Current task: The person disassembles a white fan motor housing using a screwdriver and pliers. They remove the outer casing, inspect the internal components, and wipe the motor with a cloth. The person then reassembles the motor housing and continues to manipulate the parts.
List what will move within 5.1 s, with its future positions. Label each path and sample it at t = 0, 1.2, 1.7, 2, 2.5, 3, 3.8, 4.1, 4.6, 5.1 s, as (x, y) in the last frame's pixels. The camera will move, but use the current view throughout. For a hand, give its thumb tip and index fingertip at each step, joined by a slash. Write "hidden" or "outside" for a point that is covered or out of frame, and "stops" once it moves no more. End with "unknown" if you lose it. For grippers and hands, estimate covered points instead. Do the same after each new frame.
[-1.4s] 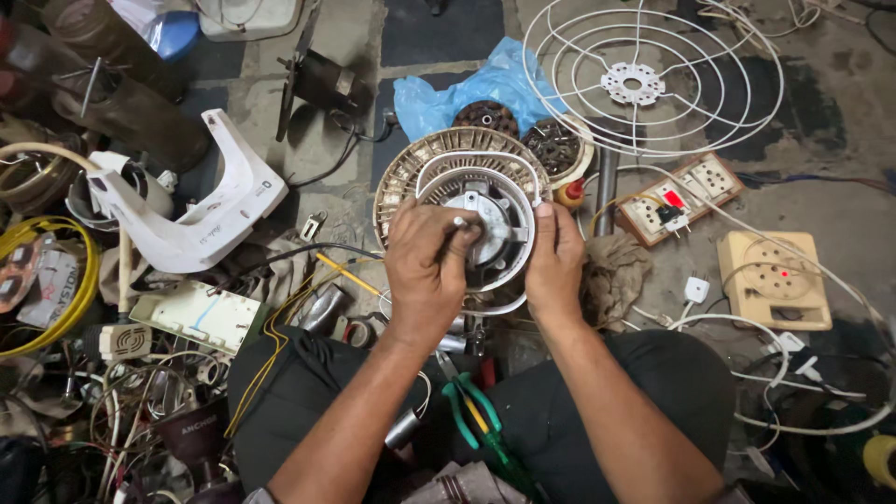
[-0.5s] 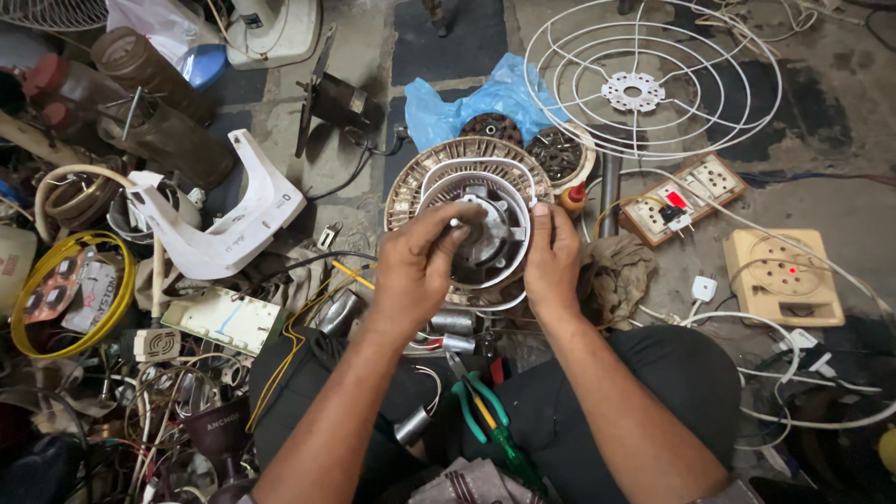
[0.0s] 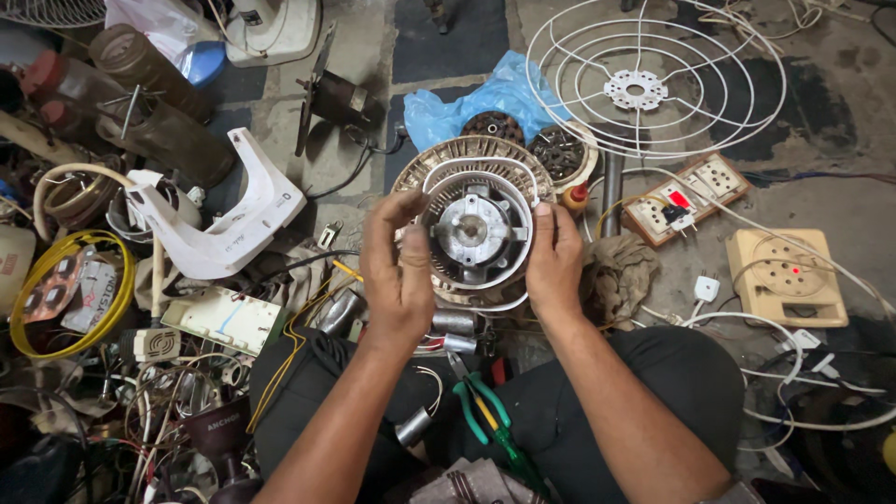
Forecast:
white fan motor housing: (477, 231) (485, 237) (499, 235) (474, 249) (453, 254) stops
left hand: (415, 226)/(415, 195) (474, 269)/(409, 202) (477, 266)/(410, 198) (452, 284)/(416, 207) (433, 289)/(406, 211) stops
right hand: (544, 207)/(532, 208) (547, 210)/(529, 201) (585, 244)/(548, 229) (507, 271)/(540, 214) (471, 274)/(518, 207) (476, 277)/(525, 208) (476, 274)/(526, 207) (477, 270)/(522, 208) (471, 269)/(513, 201) (473, 271)/(516, 203)

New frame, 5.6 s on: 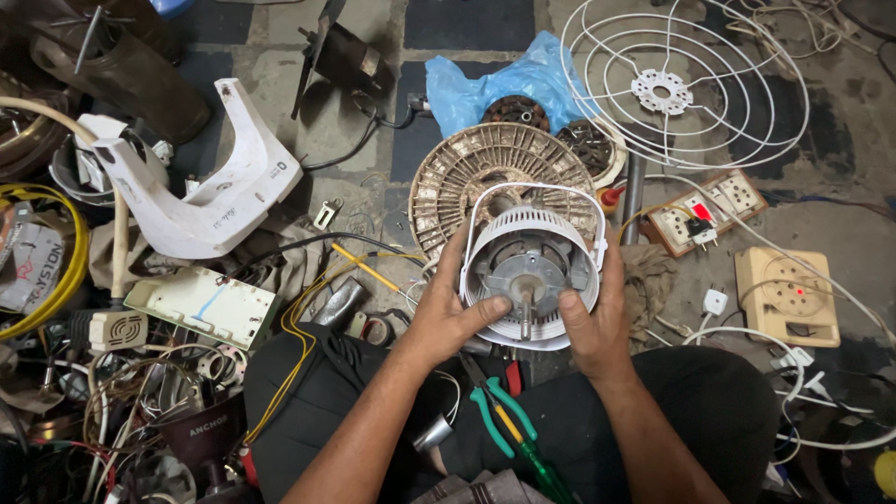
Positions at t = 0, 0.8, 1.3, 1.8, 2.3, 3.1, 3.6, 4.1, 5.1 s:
white fan motor housing: (532, 272) (531, 270) (517, 257) (484, 230) (456, 251) (472, 298) (468, 296) (484, 244) (478, 214)
left hand: (508, 304)/(469, 222) (507, 303)/(469, 220) (509, 297)/(466, 239) (423, 215)/(443, 202) (350, 235)/(391, 213) (429, 249)/(485, 241) (414, 247)/(474, 236) (410, 200)/(464, 203) (418, 202)/(450, 193)
right hand: (562, 293)/(600, 221) (564, 293)/(599, 220) (545, 267)/(578, 216) (536, 262)/(543, 225) (515, 318)/(568, 212) (460, 360)/(533, 254) (465, 362)/(529, 262) (482, 306)/(527, 207) (518, 308)/(532, 261)

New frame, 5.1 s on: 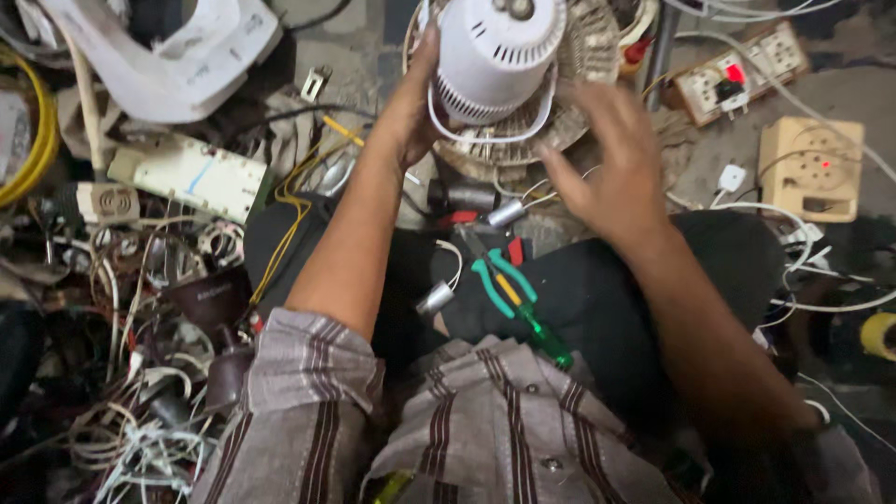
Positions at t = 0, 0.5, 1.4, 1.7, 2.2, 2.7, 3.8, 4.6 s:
white fan motor housing: (494, 59) (496, 47) outside outside outside outside stops
green-handled screwdriver: (529, 319) (587, 281) outside outside outside outside outside outside
left hand: (426, 36)/(460, 36) (436, 44)/(449, 58) outside outside (539, 2)/outside (542, 10)/outside (545, 17)/outside (544, 20)/outside
right hand: (542, 155)/(565, 93) (604, 304)/(610, 269) outside outside outside outside outside outside

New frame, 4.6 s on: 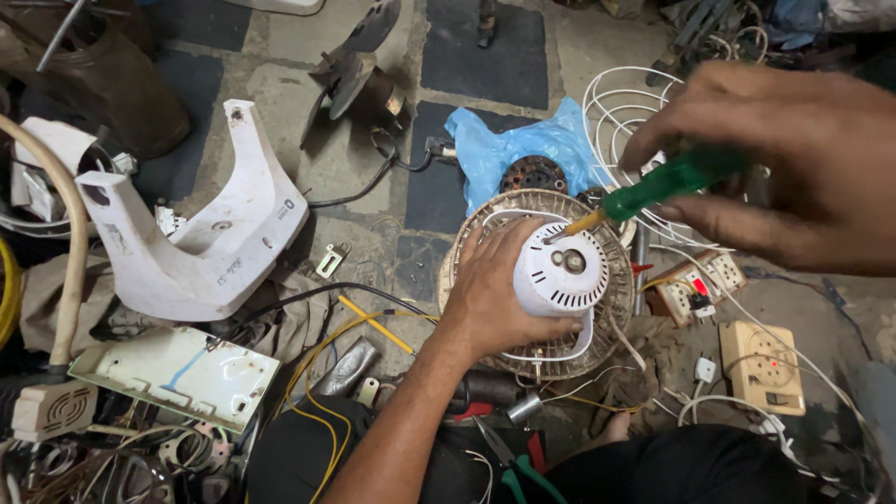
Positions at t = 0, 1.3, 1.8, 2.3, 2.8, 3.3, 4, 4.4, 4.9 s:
white fan motor housing: (557, 274) (559, 277) (559, 277) (560, 278) (566, 281) (561, 279) (548, 294) (548, 316) (547, 308)
green-handled screwdriver: (641, 196) (651, 206) (653, 200) (651, 204) (655, 203) (646, 193) (802, 318) (730, 426) (613, 430)
right hand: (678, 203)/(650, 170) (677, 216)/(648, 182) (680, 210)/(650, 170) (683, 216)/(649, 176) (693, 203)/(660, 173) (699, 194)/(675, 164) (838, 314)/(844, 304) (769, 415)/(753, 397) (640, 410)/(627, 404)

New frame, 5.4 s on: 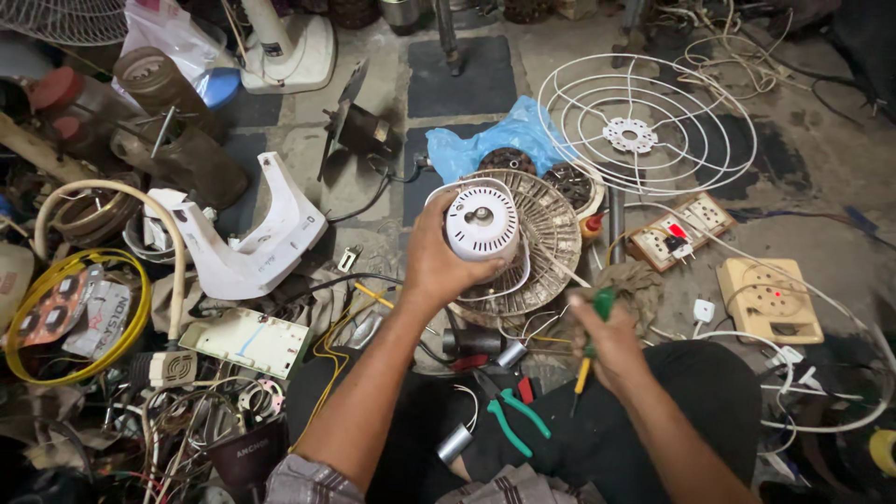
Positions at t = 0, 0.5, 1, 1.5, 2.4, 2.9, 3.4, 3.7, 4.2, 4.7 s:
green-handled screwdriver: (592, 340) (536, 288) (537, 286) (550, 285) (554, 278) (551, 281) (550, 282) (551, 283) (554, 284) (503, 194)
left hand: (498, 263)/(457, 193) (500, 256)/(444, 200) (495, 265)/(430, 203) (414, 254)/(424, 243) (435, 262)/(428, 249) (427, 258)/(421, 247) (427, 253)/(423, 253) (422, 251)/(424, 253) (424, 253)/(422, 255) (440, 263)/(446, 247)
right hand: (573, 301)/(573, 303) (525, 245)/(523, 257) (522, 259)/(521, 261) (518, 263)/(527, 266) (525, 253)/(532, 254) (525, 248)/(528, 248) (526, 248)/(524, 245) (529, 247)/(529, 251) (531, 249)/(529, 247) (483, 249)/(485, 146)

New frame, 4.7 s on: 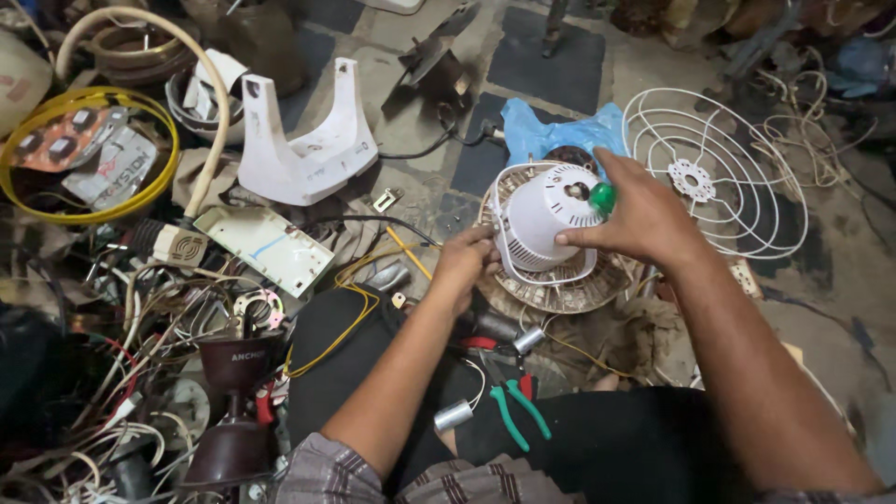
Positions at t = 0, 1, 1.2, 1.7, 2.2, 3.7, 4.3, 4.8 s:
white fan motor housing: (549, 220) (536, 216) (534, 215) (546, 214) (579, 232) (552, 272) (531, 277) (547, 269)
green-handled screwdriver: (602, 200) (580, 195) (575, 197) (590, 199) (652, 254) (622, 316) (589, 324) (590, 324)
left hand: (488, 243)/(498, 230) (490, 232)/(495, 218) (493, 231)/(493, 219) (507, 224)/(496, 209) (535, 238)/(520, 210) (482, 257)/(488, 228) (459, 257)/(436, 227) (467, 230)/(476, 228)
right hand: (561, 245)/(602, 146) (539, 236)/(567, 164) (536, 239)/(564, 165) (547, 243)/(582, 162) (590, 282)/(644, 198) (580, 314)/(619, 259) (582, 310)/(575, 263) (603, 297)/(576, 276)

